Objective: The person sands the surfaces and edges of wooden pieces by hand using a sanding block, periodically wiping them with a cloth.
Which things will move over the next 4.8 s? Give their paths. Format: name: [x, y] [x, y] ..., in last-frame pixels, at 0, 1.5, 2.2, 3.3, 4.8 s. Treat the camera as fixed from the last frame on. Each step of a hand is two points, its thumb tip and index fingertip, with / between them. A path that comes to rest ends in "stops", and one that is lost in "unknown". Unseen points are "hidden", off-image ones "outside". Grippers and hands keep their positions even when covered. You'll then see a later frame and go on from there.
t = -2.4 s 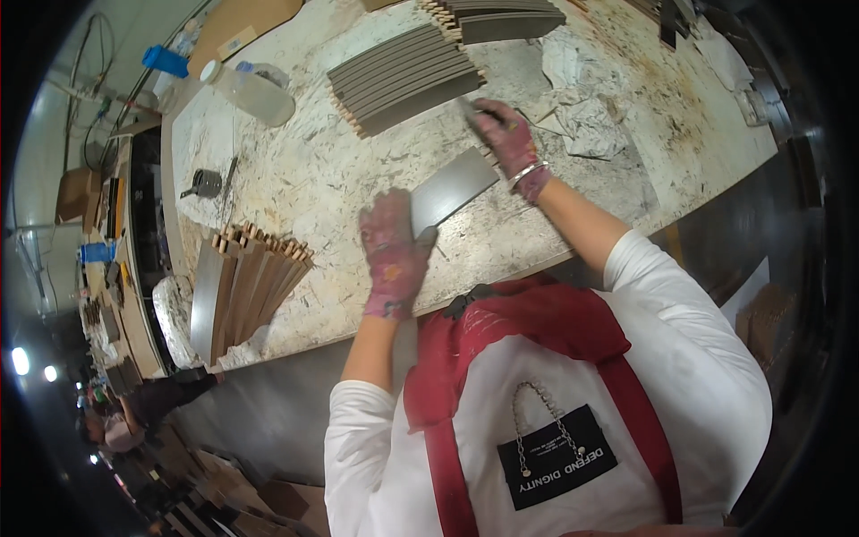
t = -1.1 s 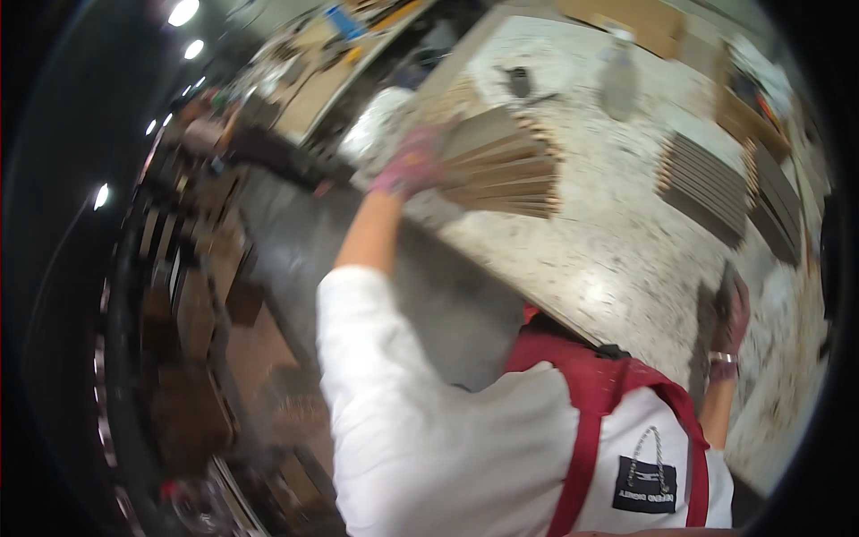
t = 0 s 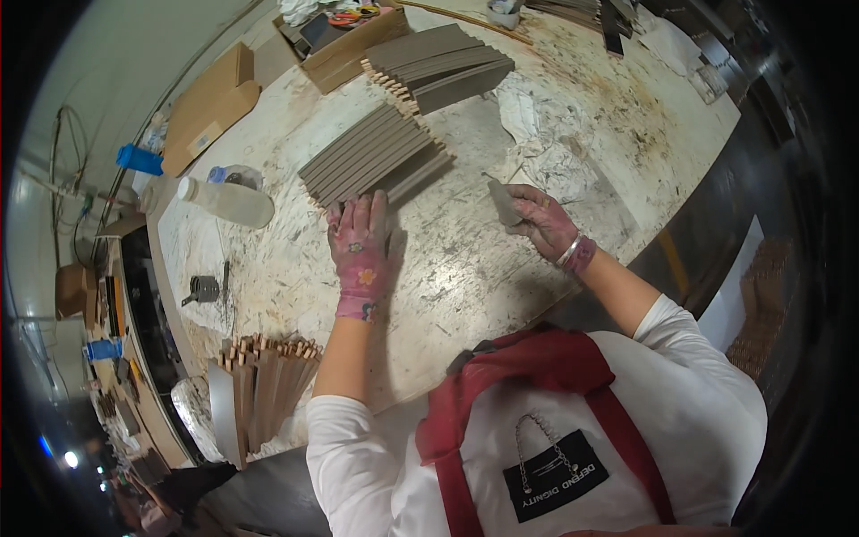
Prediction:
grey sanding block: [503, 203] [446, 210] [487, 156] [391, 296] [401, 300]
grey wooden slat with dowels: [405, 184] [418, 242] [419, 238] [444, 253] [413, 251]
left hand: [396, 232]/[378, 192] [424, 262]/[412, 234] [449, 247]/[427, 214] [471, 268]/[452, 239] [390, 250]/[393, 231]
right hand: [513, 198]/[501, 191] [442, 228]/[427, 206] [487, 163]/[486, 151] [404, 303]/[388, 296] [414, 307]/[397, 297]

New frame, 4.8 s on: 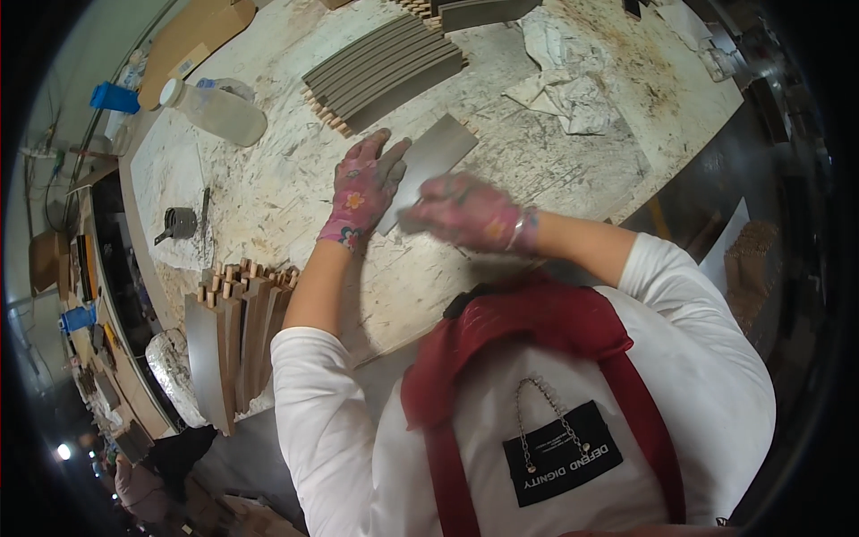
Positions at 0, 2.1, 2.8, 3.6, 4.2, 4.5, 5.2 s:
grey sanding block: [413, 219] [458, 99] [438, 119] [392, 178] [451, 134] [468, 139] [487, 137]
grey wooden slat with dowels: [424, 169] [441, 167] [433, 191] [401, 250] [195, 354] [204, 345] [198, 354]
left hand: [399, 166]/[404, 145] [441, 206]/[419, 157] [414, 230]/[410, 182] [397, 290]/[376, 250] [216, 400]/[166, 373] [235, 385]/[179, 351] [224, 386]/[214, 376]
right hand: [428, 227]/[409, 215] [453, 103]/[452, 90] [446, 109]/[430, 110] [401, 162]/[388, 166] [470, 126]/[449, 123] [485, 130]/[466, 129] [504, 133]/[485, 126]

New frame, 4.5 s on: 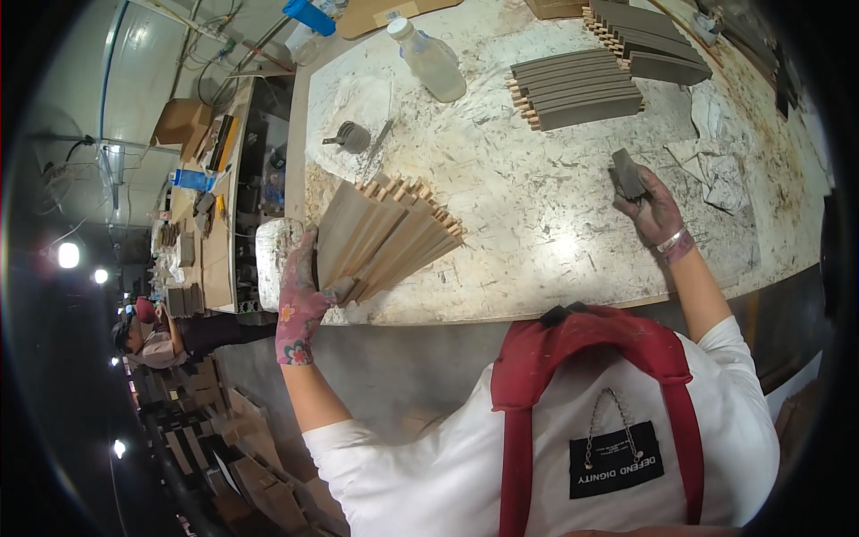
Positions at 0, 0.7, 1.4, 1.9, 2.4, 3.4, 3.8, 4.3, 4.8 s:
grey sanding block: [627, 175] [642, 179] [627, 201] [665, 212] [658, 206] [638, 206] [642, 207] [664, 223] [651, 163]
grey wooden slat with dowels: [591, 113] [591, 113] [591, 113] [591, 113] [591, 113] [576, 141] [586, 153] [598, 160] [605, 186]
small stack of grey wooden slats: [584, 98] [584, 98] [584, 98] [584, 98] [584, 98] [579, 120] [597, 133] [607, 175] [615, 199]
left hand: [343, 283]/[310, 231] [339, 275]/[340, 259] [566, 123]/[565, 89] [569, 123]/[577, 105] [576, 120]/[580, 103] [574, 135]/[567, 91] [593, 157]/[592, 101] [594, 182]/[599, 130] [603, 212]/[611, 154]
right hand: [642, 171]/[628, 165] [656, 181]/[643, 170] [642, 203]/[627, 187] [679, 214]/[667, 202] [663, 214]/[659, 196] [648, 207]/[636, 196] [639, 218]/[640, 198] [674, 221]/[661, 204] [648, 164]/[652, 158]

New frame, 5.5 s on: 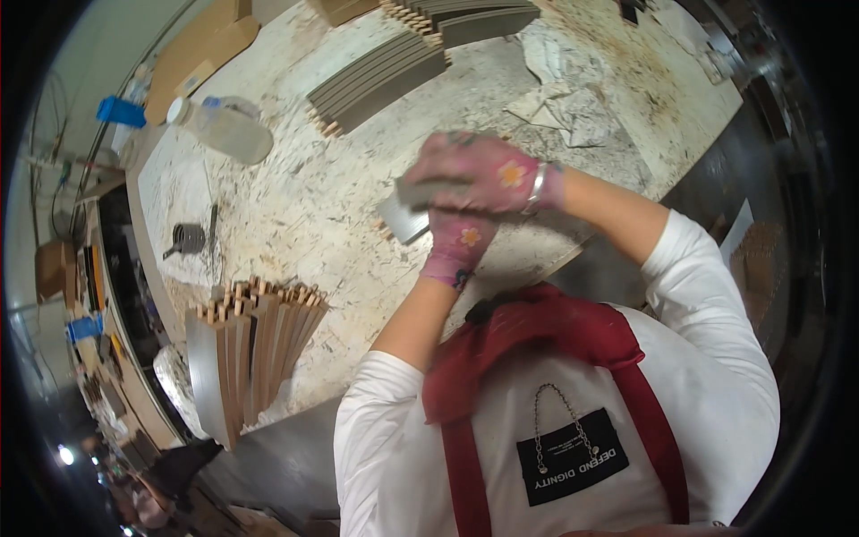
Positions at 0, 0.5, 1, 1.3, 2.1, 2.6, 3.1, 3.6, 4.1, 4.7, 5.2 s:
grey sanding block: [423, 192] [378, 191] [450, 110] [415, 174] [384, 103] [379, 100] [413, 63] [419, 104] [486, 77] [534, 109] [520, 130]
grey wooden slat with dowels: [436, 195] [444, 195] [441, 195] [436, 193] [400, 181] [417, 178] [422, 174] [420, 203] [448, 179] [426, 208] [429, 196]
left hand: [500, 208]/[487, 173] [495, 205]/[488, 191] [498, 196]/[494, 164] [479, 218]/[482, 196] [375, 227]/[338, 174] [422, 211]/[378, 147] [434, 215]/[381, 152] [391, 258]/[350, 214] [441, 222]/[402, 174] [405, 249]/[439, 222] [425, 205]/[414, 201]
right hand: [440, 207]/[415, 185] [376, 196]/[373, 186] [438, 120]/[442, 105] [417, 185]/[404, 171] [382, 108]/[388, 94] [374, 106]/[384, 92] [407, 66]/[424, 61] [430, 105]/[420, 100] [495, 69]/[480, 65] [551, 106]/[537, 101] [533, 125]/[518, 124]

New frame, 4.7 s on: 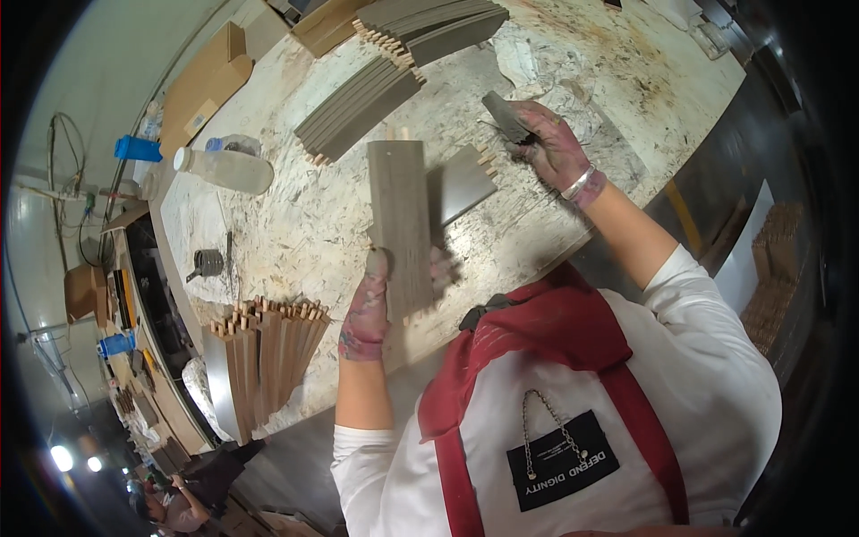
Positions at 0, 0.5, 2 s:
grey sanding block: [505, 117] [496, 139] [385, 263]
grey wooden slat with dowels: [400, 228] [413, 213] [434, 201]
left hand: [375, 269]/[419, 238] [406, 223]/[402, 219] [489, 219]/[479, 189]
right hand: [519, 111]/[508, 108] [508, 132]/[494, 133] [405, 264]/[389, 266]

